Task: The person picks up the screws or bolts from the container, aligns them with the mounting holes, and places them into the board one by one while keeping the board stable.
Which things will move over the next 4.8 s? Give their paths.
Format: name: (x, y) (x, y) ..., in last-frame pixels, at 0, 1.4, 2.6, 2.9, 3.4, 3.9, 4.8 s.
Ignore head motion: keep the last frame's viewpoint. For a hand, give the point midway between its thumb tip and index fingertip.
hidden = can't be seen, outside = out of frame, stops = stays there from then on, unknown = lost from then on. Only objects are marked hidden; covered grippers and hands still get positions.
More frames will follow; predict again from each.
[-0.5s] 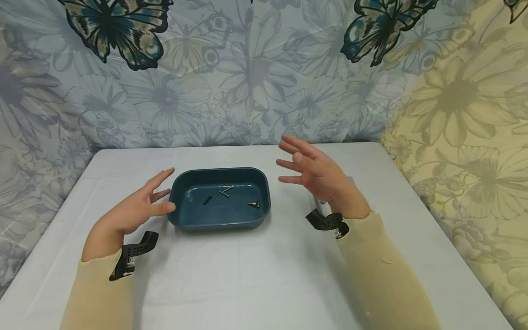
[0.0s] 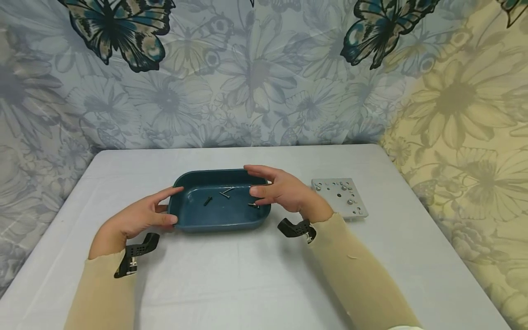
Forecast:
black bolt: (207, 201) (207, 201) hidden hidden hidden hidden (250, 188)
square metal mounting board: (338, 197) (328, 195) (327, 193) (327, 193) (327, 193) (324, 193) (317, 195)
left hand: (186, 204) (184, 202) (216, 198) (219, 198) (220, 199) (216, 199) (267, 191)
right hand: (254, 178) (350, 198) (346, 197) (348, 197) (347, 197) (344, 198) (336, 198)

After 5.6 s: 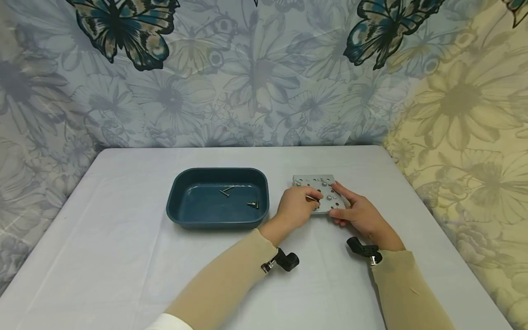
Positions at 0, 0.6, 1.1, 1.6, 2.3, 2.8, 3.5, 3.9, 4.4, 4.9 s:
thin silver screw: (225, 193) (225, 193) (225, 193) (225, 193) (225, 193) (225, 193) (231, 205) (232, 208) (231, 201) (229, 200)
left hand: (329, 200) (327, 202) (326, 204) (306, 175) (234, 181) (233, 191) (238, 202) (240, 205) (239, 201) (237, 199)

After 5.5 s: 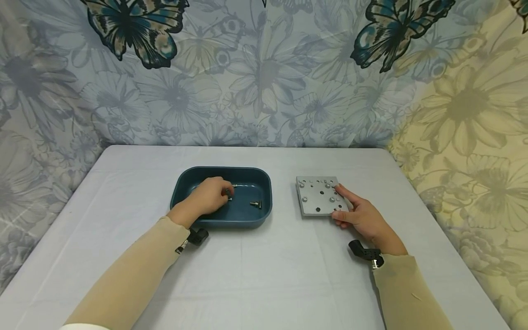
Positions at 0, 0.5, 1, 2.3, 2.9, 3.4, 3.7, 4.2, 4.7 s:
thin silver screw: (230, 198) hidden hidden (292, 180) (301, 172) (303, 175) (303, 176) (303, 177) (302, 180)
left hand: (237, 197) (238, 202) (237, 196) (300, 177) (311, 171) (312, 173) (312, 173) (311, 175) (316, 166)

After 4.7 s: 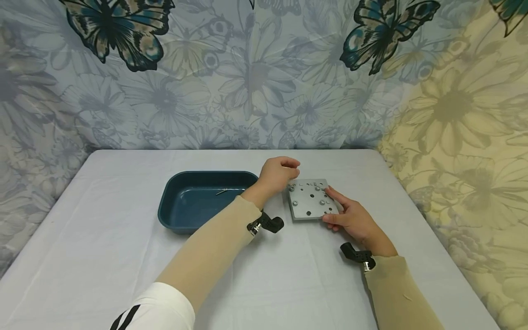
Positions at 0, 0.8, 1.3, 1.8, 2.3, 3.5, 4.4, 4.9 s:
thick silver bolt: (245, 208) (245, 208) (245, 208) (245, 208) (246, 209) hidden (240, 190) (247, 190)
left hand: (307, 169) (246, 180) (247, 202) (253, 204) (255, 211) (250, 205) (248, 190) (256, 186)

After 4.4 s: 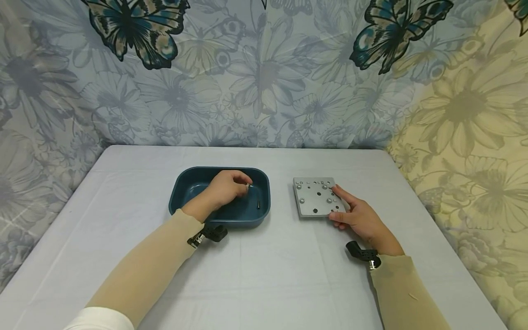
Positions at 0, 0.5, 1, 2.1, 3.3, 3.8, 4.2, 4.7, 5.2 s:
thick silver bolt: (248, 186) (255, 186) (282, 185) (317, 188) (320, 190) stops
left hand: (257, 186) (264, 182) (291, 183) (326, 184) (330, 190) (332, 188) (321, 169) (264, 164) (242, 190)

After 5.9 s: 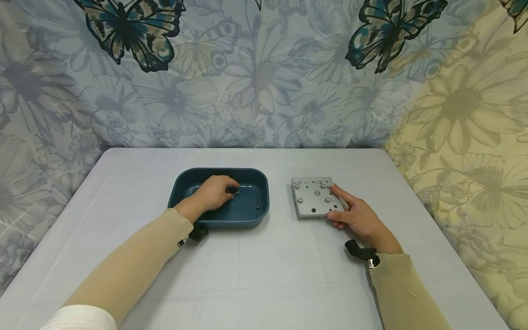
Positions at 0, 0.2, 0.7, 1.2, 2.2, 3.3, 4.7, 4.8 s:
thin silver screw: (235, 192) (235, 193) (231, 191) (226, 190) (230, 186) (254, 179) (308, 178) (308, 179)
left hand: (243, 192) (243, 191) (237, 191) (235, 191) (240, 186) (264, 177) (316, 175) (316, 175)

